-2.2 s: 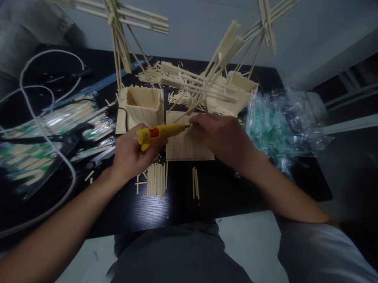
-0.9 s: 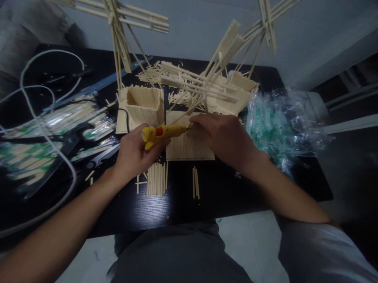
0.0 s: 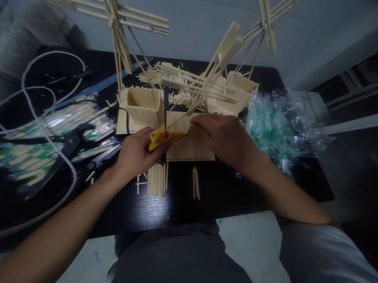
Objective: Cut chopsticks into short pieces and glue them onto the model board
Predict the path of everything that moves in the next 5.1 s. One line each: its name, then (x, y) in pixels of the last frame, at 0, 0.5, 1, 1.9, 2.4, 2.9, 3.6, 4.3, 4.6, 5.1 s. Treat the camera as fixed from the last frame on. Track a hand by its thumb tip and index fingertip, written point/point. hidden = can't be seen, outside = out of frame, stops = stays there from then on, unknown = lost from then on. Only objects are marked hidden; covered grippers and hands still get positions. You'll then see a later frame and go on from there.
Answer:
short chopstick piece: (167, 175) (167, 175) (167, 175) (167, 175) (167, 175) (167, 175) (167, 175) (164, 176) (165, 161) (194, 115)
left hand: (168, 143)/(159, 147) (167, 142)/(158, 146) (166, 141)/(155, 146) (166, 141)/(158, 146) (166, 142)/(160, 145) (166, 141)/(158, 146) (166, 139)/(161, 139) (167, 138)/(161, 140) (165, 139)/(161, 139) (166, 140)/(159, 142)
right hand: (200, 125)/(190, 127) (201, 125)/(190, 126) (201, 124)/(190, 126) (199, 123)/(190, 125) (200, 124)/(190, 126) (199, 124)/(190, 126) (172, 173)/(169, 180) (164, 185)/(170, 190) (172, 163)/(165, 168) (196, 116)/(192, 113)

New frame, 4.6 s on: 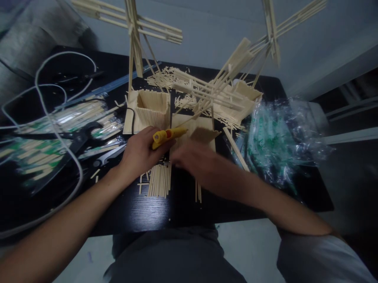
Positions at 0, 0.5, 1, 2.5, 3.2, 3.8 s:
short chopstick piece: (173, 163) (202, 120) (195, 130) (192, 133) (195, 129) (195, 130)
right hand: (178, 165)/(170, 169) (203, 121)/(199, 118) (196, 126)/(194, 127) (193, 127)/(189, 129) (202, 129)/(194, 132) (208, 130)/(192, 127)

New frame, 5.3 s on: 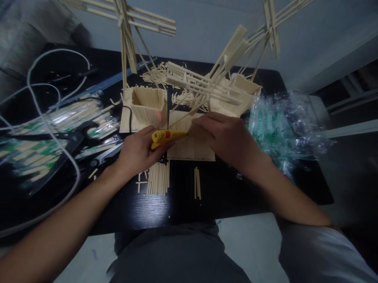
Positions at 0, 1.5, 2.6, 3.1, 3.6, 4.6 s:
yellow hot glue gun: (166, 137) (166, 136) (163, 134) stops
left hand: (169, 142)/(161, 145) (170, 142)/(161, 146) (168, 139)/(157, 144) (164, 135)/(152, 142) (165, 136)/(154, 141) (167, 137)/(155, 142)
right hand: (208, 126)/(192, 128) (200, 123)/(190, 123) (211, 112)/(193, 112) (207, 112)/(194, 107) (173, 183)/(169, 174) (170, 184)/(172, 189)

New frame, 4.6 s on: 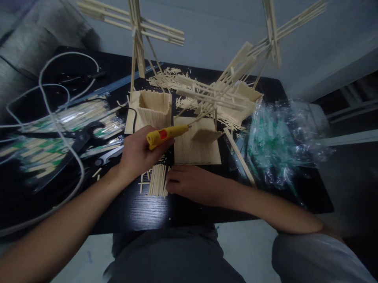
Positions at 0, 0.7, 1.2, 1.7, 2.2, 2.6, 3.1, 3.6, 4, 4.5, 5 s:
short chopstick piece: (168, 180) (176, 153) (199, 130) (196, 133) (195, 134) (195, 134) (198, 130) stops
left hand: (171, 139)/(159, 144) (172, 140)/(159, 146) (173, 144)/(165, 145) (175, 145)/(168, 145) (175, 145)/(167, 146) (175, 145)/(166, 146) (173, 144)/(162, 148) stops
right hand: (171, 186)/(173, 191) (178, 156)/(170, 155) (203, 125)/(198, 129) (198, 126)/(192, 131) (196, 128)/(192, 133) (197, 127)/(192, 132) (207, 130)/(196, 132) stops

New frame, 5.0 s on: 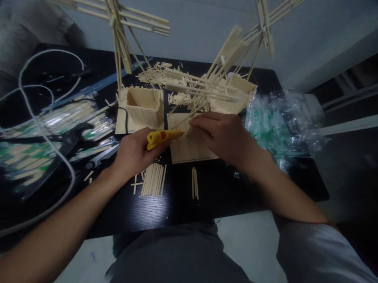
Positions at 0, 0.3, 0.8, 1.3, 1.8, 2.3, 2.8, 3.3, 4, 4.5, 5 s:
short chopstick piece: (193, 184) (193, 184) (193, 184) (193, 184) (193, 184) (193, 184) (193, 184) (193, 184) (193, 184) (193, 184) (184, 194)
right hand: (199, 125)/(189, 129) (202, 125)/(188, 127) (200, 124)/(186, 126) (201, 126)/(185, 129) (200, 124)/(186, 129) (199, 124)/(186, 129) (198, 124)/(187, 130) (198, 124)/(186, 130) (193, 154)/(192, 153) (190, 181)/(188, 186) (189, 181)/(185, 187)

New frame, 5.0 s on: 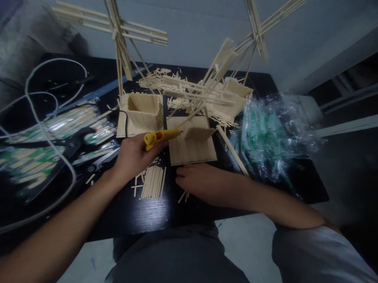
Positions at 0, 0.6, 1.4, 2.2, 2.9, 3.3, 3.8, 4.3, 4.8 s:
short chopstick piece: (182, 196) (188, 130) (196, 142) (192, 141) (189, 132) (187, 131) stops
right hand: (188, 184)/(184, 189) (198, 132)/(177, 126) (200, 143)/(202, 142) (195, 143)/(193, 143) (196, 133)/(187, 134) (195, 133)/(188, 134) (197, 135)/(185, 132) stops

